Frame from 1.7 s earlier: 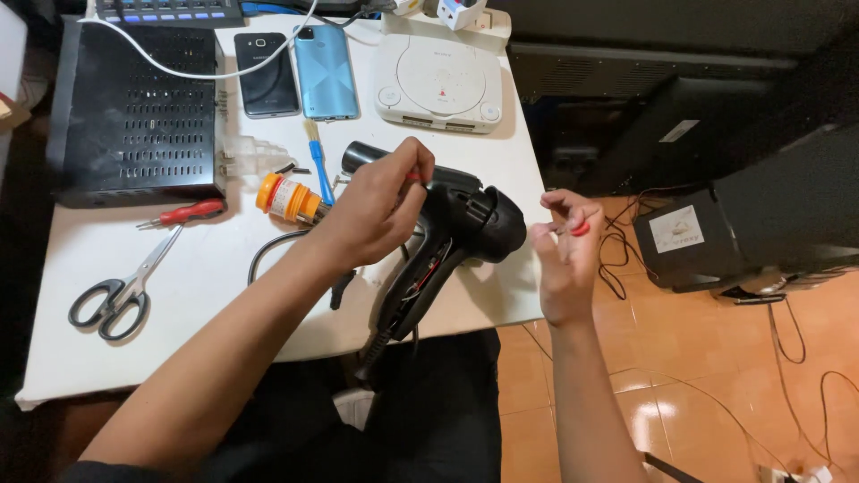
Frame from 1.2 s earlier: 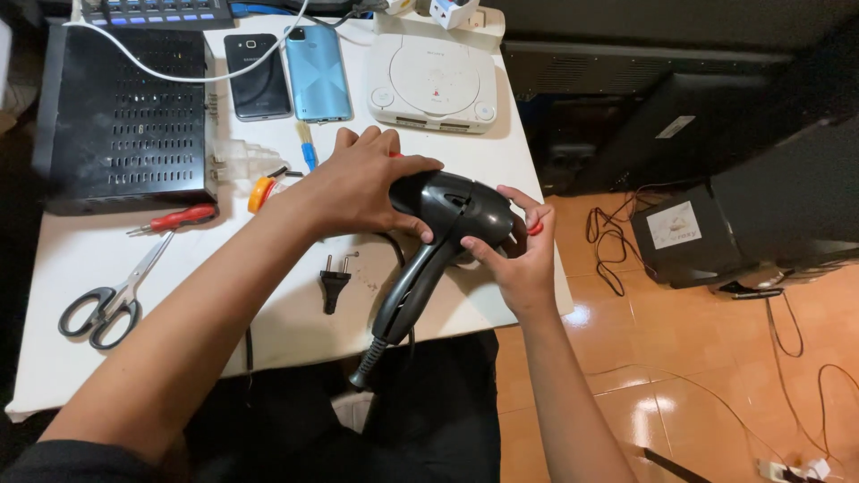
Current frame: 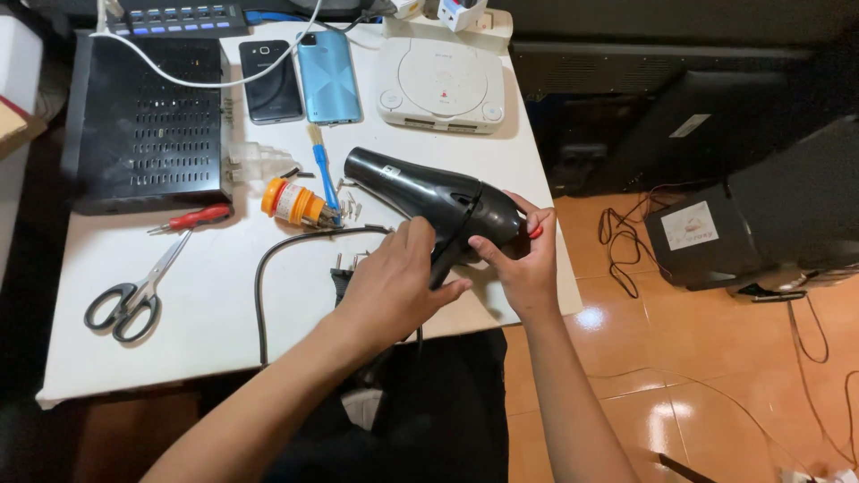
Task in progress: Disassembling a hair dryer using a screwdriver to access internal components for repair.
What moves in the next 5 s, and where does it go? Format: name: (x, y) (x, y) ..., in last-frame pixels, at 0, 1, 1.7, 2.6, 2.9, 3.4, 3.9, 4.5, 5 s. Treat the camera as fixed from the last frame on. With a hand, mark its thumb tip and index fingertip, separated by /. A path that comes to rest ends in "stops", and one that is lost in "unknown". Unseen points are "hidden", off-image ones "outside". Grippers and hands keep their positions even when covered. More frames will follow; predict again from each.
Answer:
black hair dryer: (454, 212) (468, 221) (468, 225) (465, 219) (464, 220) (462, 220) (451, 211) (451, 173) (423, 186)
red teardrop cap: hidden (479, 206) (478, 207) (470, 202) (464, 198) (463, 196) (460, 197) (415, 125) hidden
red teardrop cap: (536, 232) (538, 235) (537, 233) (534, 229) (532, 226) (531, 225) (529, 222) (563, 217) (518, 197)
left hand: (458, 286)/(427, 254) (477, 205)/(482, 196) (471, 209)/(474, 204) (447, 210)/(458, 196) (444, 216)/(467, 204) (442, 218)/(470, 201) (447, 274)/(457, 195) (440, 238)/(412, 119) (392, 225)/(408, 196)
right hand: (478, 238)/(531, 230) (472, 242)/(529, 232) (467, 242)/(525, 232) (468, 239)/(524, 229) (468, 235)/(522, 224) (469, 235)/(524, 224) (465, 235)/(520, 224) (549, 216)/(548, 216) (443, 241)/(516, 200)

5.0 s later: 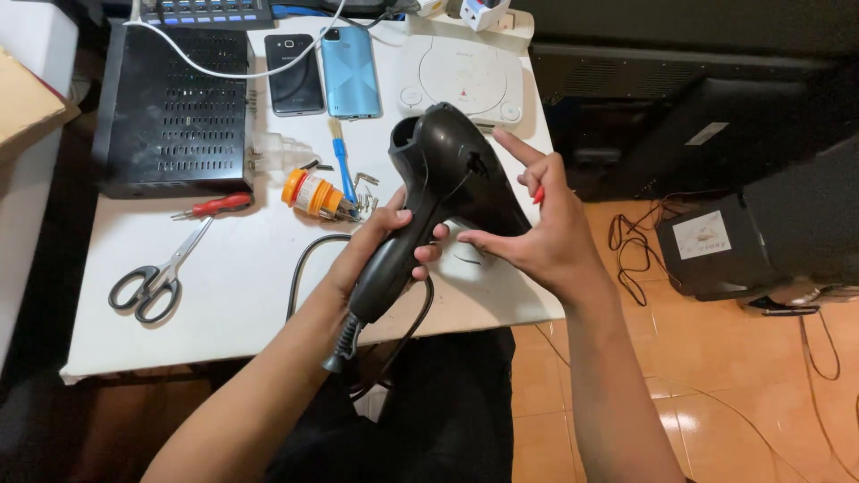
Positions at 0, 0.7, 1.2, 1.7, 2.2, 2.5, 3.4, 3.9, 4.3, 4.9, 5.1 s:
red teardrop cap: (538, 195) (516, 166) (503, 162) (497, 161) (466, 155) (445, 153) (449, 163) stops
left hand: (411, 218)/(427, 191) (444, 207)/(440, 198) (446, 181)/(415, 159) (442, 157)/(448, 129) (432, 169)/(444, 128) (439, 160)/(449, 135) (446, 165)/(454, 153) (444, 165)/(456, 148) (425, 150)/(443, 134) (427, 161)/(432, 124) (430, 160)/(432, 120)
right hand: (461, 235)/(536, 197) (462, 218)/(511, 171) (455, 216)/(498, 168) (473, 183)/(493, 167) (466, 163)/(460, 154) (447, 165)/(451, 147) (450, 181)/(455, 158) (454, 182)/(463, 162) (451, 181)/(462, 155) (450, 178)/(460, 157) (451, 177)/(456, 161)

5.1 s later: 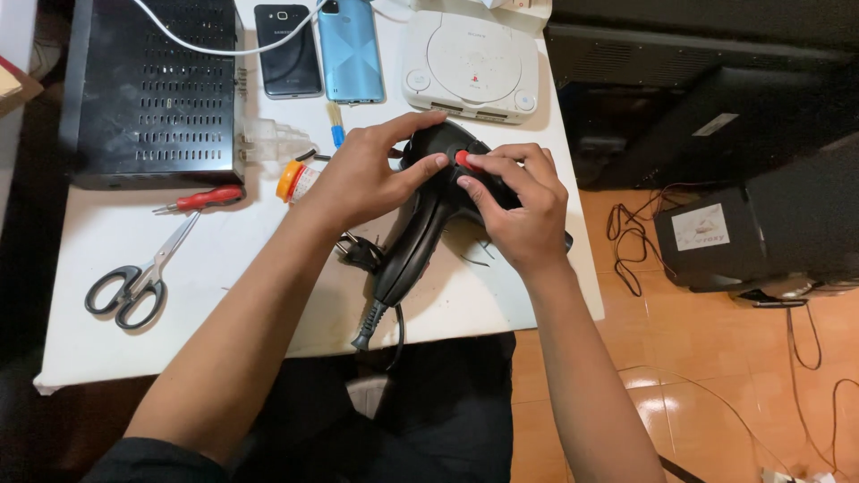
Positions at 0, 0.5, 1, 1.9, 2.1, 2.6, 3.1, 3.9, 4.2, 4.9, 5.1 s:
black hair dryer: (443, 188) (437, 182) (441, 188) (444, 182) (439, 183) (487, 145) (521, 121) (465, 108) (453, 107) (497, 156) (508, 173)
red teardrop cap: (464, 160) (461, 155) (466, 159) (474, 160) (473, 161) (526, 136) (581, 121) hidden hidden hidden hidden
left hand: (441, 155)/(443, 109) (436, 145)/(438, 106) (455, 162)/(451, 109) (459, 165)/(458, 111) (460, 164)/(456, 108) (443, 153)/(449, 214) (446, 163)/(498, 216) (466, 182)/(484, 189) (489, 211)/(484, 190) (487, 246)/(482, 232) (486, 266)/(479, 252)
right hand: (462, 174)/(469, 157) (460, 175)/(459, 154) (462, 172)/(466, 150) (435, 196)/(456, 117) (430, 191)/(466, 118) (464, 153)/(528, 66) (503, 131)/(583, 26) (445, 267)/(466, 269) (430, 246)/(432, 280) (549, 219)/(625, 95) (497, 188)/(559, 76)

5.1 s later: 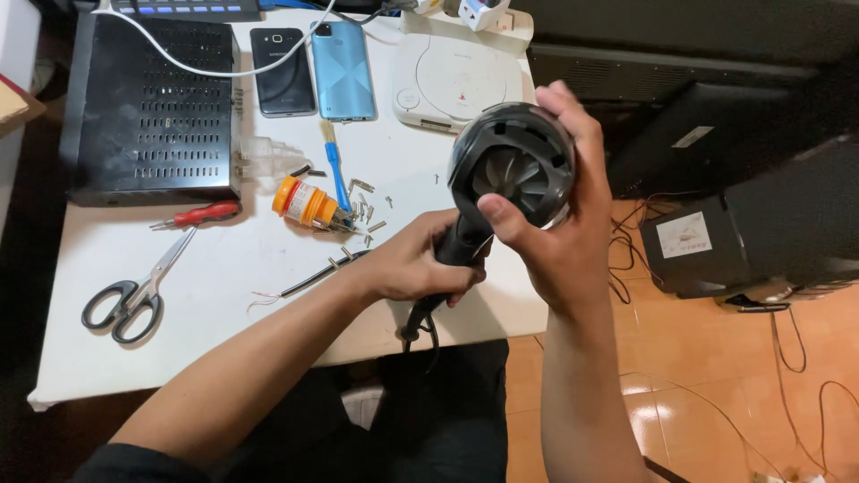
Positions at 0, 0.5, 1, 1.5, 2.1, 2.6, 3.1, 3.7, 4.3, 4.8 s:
black hair dryer: (497, 188) (514, 203) (496, 178) (503, 179) (507, 168) (510, 171) (479, 188) (463, 195) (469, 211) (469, 212)
red teardrop cap: hidden (469, 162) (447, 142) (451, 146) (520, 165) (525, 175) (506, 190) (487, 194) (492, 217) (491, 218)
left hand: (478, 275)/(471, 261) (497, 278)/(487, 259) (490, 252)/(474, 242) (492, 257)/(482, 233) (497, 242)/(488, 203) (482, 246)/(482, 206) (460, 144)/(466, 145) (451, 156)/(449, 159) (437, 169)/(505, 249) (439, 186)/(494, 259)
right hand: (487, 202)/(540, 101) (523, 234)/(568, 139) (474, 231)/(542, 177) (536, 193)/(590, 121) (633, 154)/(578, 115) (558, 157)/(553, 120) (582, 162)/(517, 132) (548, 158)/(497, 141) (580, 188)/(510, 157) (575, 191)/(513, 158)

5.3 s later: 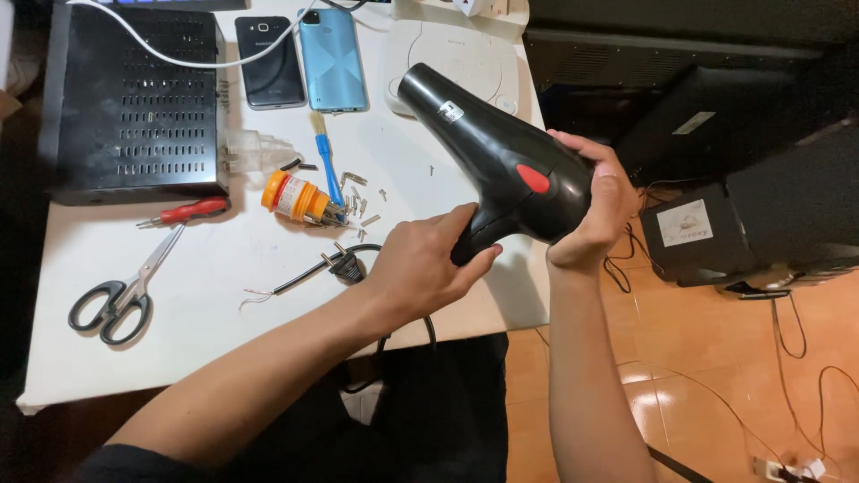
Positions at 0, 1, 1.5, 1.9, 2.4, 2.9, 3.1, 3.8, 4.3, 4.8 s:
black hair dryer: (513, 181) (500, 165) (505, 177) (437, 159) (368, 136) (361, 142) (371, 143) (371, 153) (367, 155) (348, 155)
red teardrop cap: (533, 178) (481, 142) (468, 143) hidden hidden hidden hidden hidden hidden hidden
red teardrop cap: hidden hidden hidden (493, 164) (353, 107) (353, 112) (385, 118) (411, 119) (417, 118) (394, 117)
left hand: (494, 249)/(476, 218) (480, 236)/(480, 204) (491, 245)/(488, 239) (451, 246)/(456, 241) (354, 187)/(407, 214) (328, 195)/(400, 217) (342, 193)/(407, 218) (375, 223)/(422, 209) (416, 274)/(418, 207) (357, 209)/(398, 180)
right hand: (602, 167)/(555, 141) (564, 212)/(473, 148) (517, 216)/(494, 161) (470, 244)/(523, 164) (430, 234)/(419, 219) (387, 278)/(414, 231) (368, 293)/(412, 227) (393, 310)/(451, 270) (399, 295)/(423, 319) (400, 294)/(423, 304)

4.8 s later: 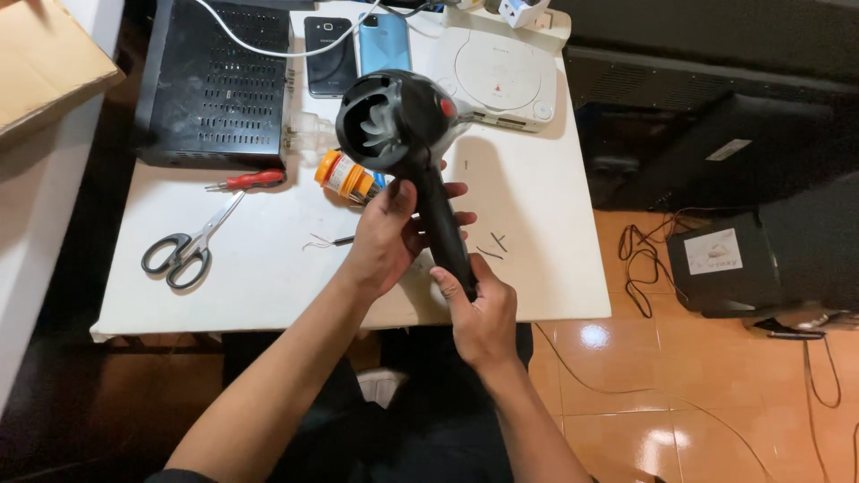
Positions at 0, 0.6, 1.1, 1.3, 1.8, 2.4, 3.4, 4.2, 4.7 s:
black hair dryer: (403, 137) (427, 142) (458, 158) (463, 161) (463, 160) (464, 167) (469, 166) (520, 179) (538, 155)
red teardrop cap: (447, 106) hidden hidden hidden hidden (520, 158) (518, 153) (561, 148) (594, 145)
left hand: (407, 183)/(443, 164) (459, 225)/(452, 194) (462, 237)/(459, 217) (465, 240)/(463, 221) (461, 239)/(458, 221) (467, 237)/(485, 215) (461, 235)/(469, 198) (472, 245)/(484, 223) (461, 233)/(475, 221)
right hand: (434, 269)/(454, 282) (457, 259)/(467, 242) (461, 186)/(491, 165) (471, 193)/(495, 179) (465, 196)/(506, 168) (434, 213)/(451, 193) (454, 258)/(475, 205) (487, 263)/(507, 211) (500, 234)/(534, 196)

